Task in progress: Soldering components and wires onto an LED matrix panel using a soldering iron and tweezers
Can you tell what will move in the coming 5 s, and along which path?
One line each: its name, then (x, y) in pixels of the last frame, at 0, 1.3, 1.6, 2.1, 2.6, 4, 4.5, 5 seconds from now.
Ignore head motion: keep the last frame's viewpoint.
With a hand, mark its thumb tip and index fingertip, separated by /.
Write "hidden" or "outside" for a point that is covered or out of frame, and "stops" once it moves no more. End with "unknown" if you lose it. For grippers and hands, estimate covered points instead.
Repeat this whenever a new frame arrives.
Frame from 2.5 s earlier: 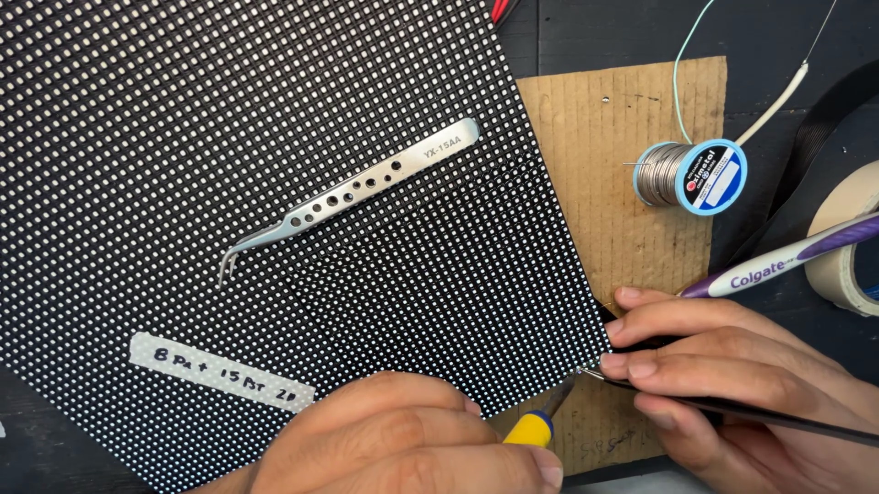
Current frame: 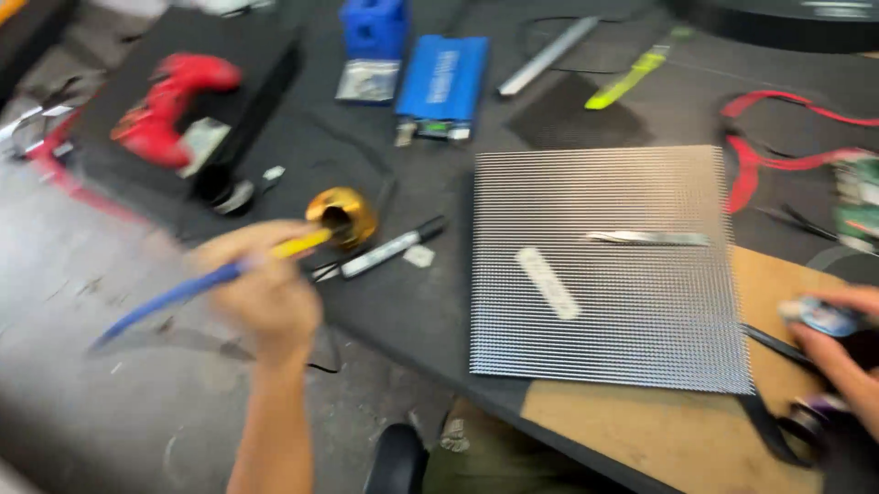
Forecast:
blue and yellow soldering iron: (272, 254) (669, 353) (670, 352) (667, 353) (668, 353) hidden (750, 244) (715, 311)
black tweezers: (780, 349) (780, 349) (780, 349) (780, 349) (780, 349) (780, 349) (820, 358) outside
light blue spool of solder wire: hidden (818, 420) (813, 422) (811, 423) (809, 425) (836, 295) (809, 304) (809, 304)
left hand: (257, 245)/(296, 239) (616, 339)/(640, 336) stops

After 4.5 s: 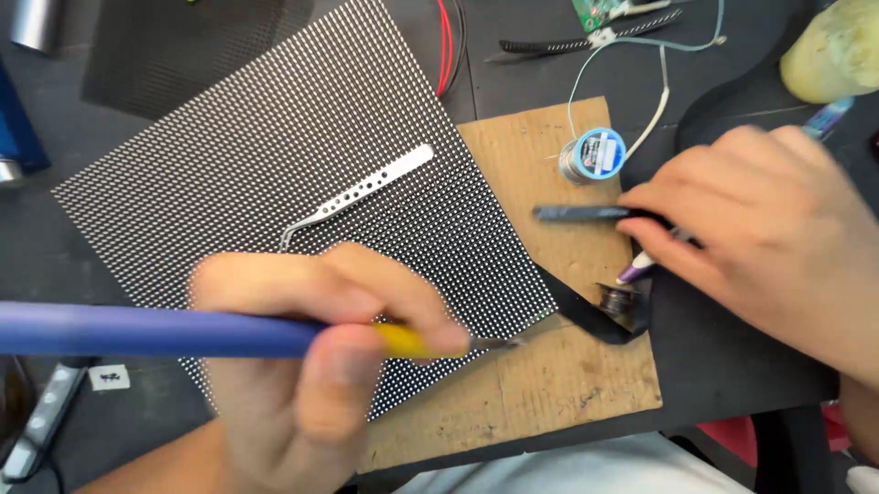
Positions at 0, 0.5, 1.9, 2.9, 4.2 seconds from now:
blue and yellow soldering iron: (364, 339) (457, 325) (476, 276) (476, 276) (483, 279)
black tweezers: (625, 214) (740, 314) (618, 317) stops
left hand: (353, 334)/(338, 306) (451, 315)/(487, 321) (457, 290)/(496, 295) (461, 289)/(494, 289) (472, 296)/(498, 287)
right hand: (628, 221)/(638, 199) (739, 338)/(726, 267) (570, 299)/(578, 289) stops

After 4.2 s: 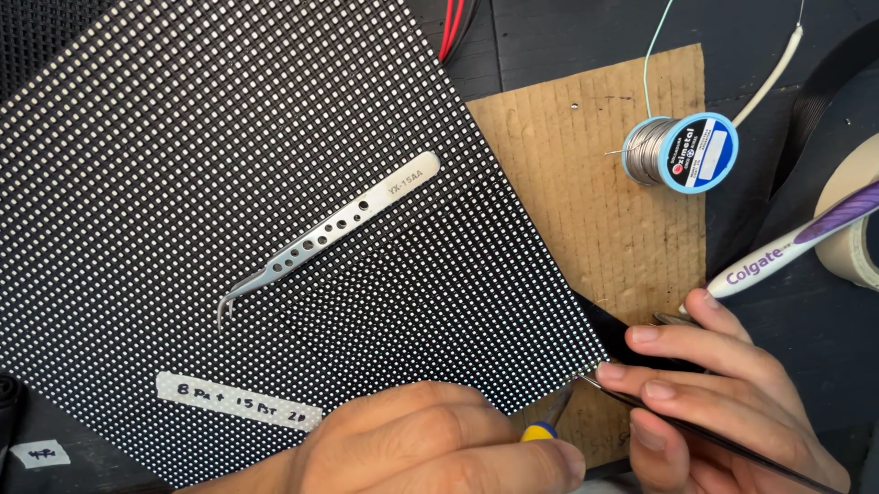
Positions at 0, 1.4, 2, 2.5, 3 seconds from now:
left hand: (524, 486)/(563, 448) (524, 469)/(565, 445) (522, 473)/(563, 449) (526, 475)/(560, 449) (525, 465)/(562, 447)

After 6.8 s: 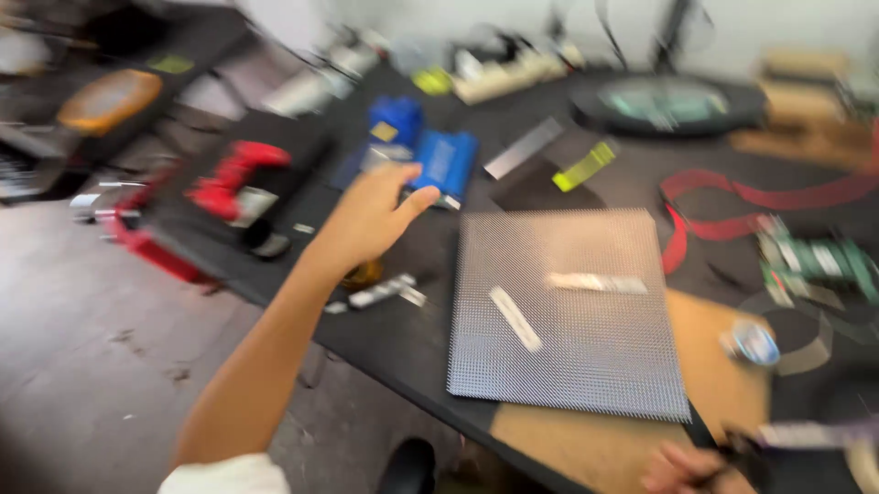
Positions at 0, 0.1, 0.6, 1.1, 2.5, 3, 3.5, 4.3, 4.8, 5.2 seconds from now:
black tweezers: (706, 479) (689, 492) (637, 292) (622, 314) (617, 335) (616, 335) (617, 337) (622, 314) (628, 325) (633, 328)
left hand: (440, 199)/(428, 189) (536, 284)/(532, 239) (656, 306)/(651, 308) (647, 317)/(660, 310) (643, 327)/(644, 329) (644, 327)/(644, 331) (644, 327)/(646, 333) (645, 316)/(651, 312) (649, 317)/(653, 326) (651, 315)/(656, 330)
right hand: (671, 464)/(646, 471) (684, 474)/(646, 461) (689, 412)/(682, 407) (666, 368)/(662, 375) (659, 374)/(658, 377) (659, 376)/(659, 378) stops

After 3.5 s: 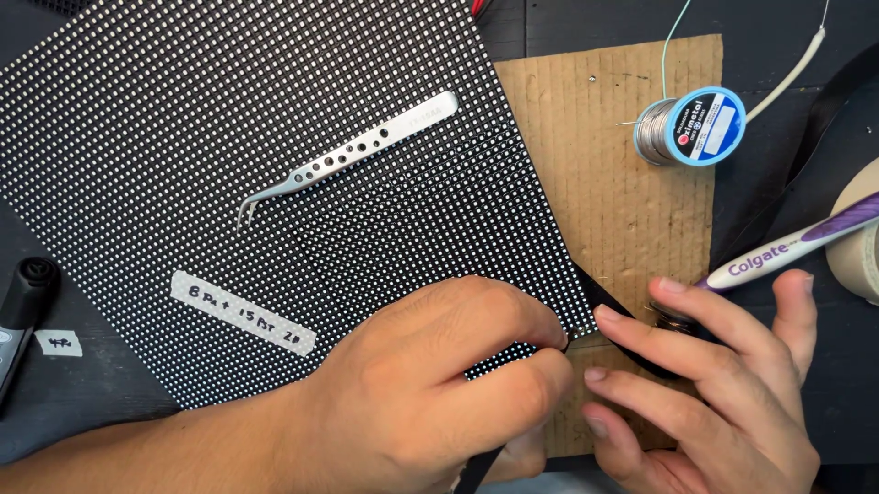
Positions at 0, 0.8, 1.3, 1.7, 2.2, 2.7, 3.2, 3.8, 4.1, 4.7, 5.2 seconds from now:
black tweezers: (486, 458) (481, 400) (506, 446) (522, 450) (523, 448) (498, 423) (512, 445) (510, 431) (508, 428) (509, 434) (509, 438)
left hand: (549, 384)/(557, 375) (546, 377)/(560, 348) (560, 388)/(571, 378) (563, 387)/(581, 375) (563, 384)/(578, 374) (572, 384)/(576, 369) (580, 393)/(577, 382) (579, 385)/(568, 372) (572, 377)/(562, 369) (580, 391)/(578, 370) (575, 386)/(575, 372)

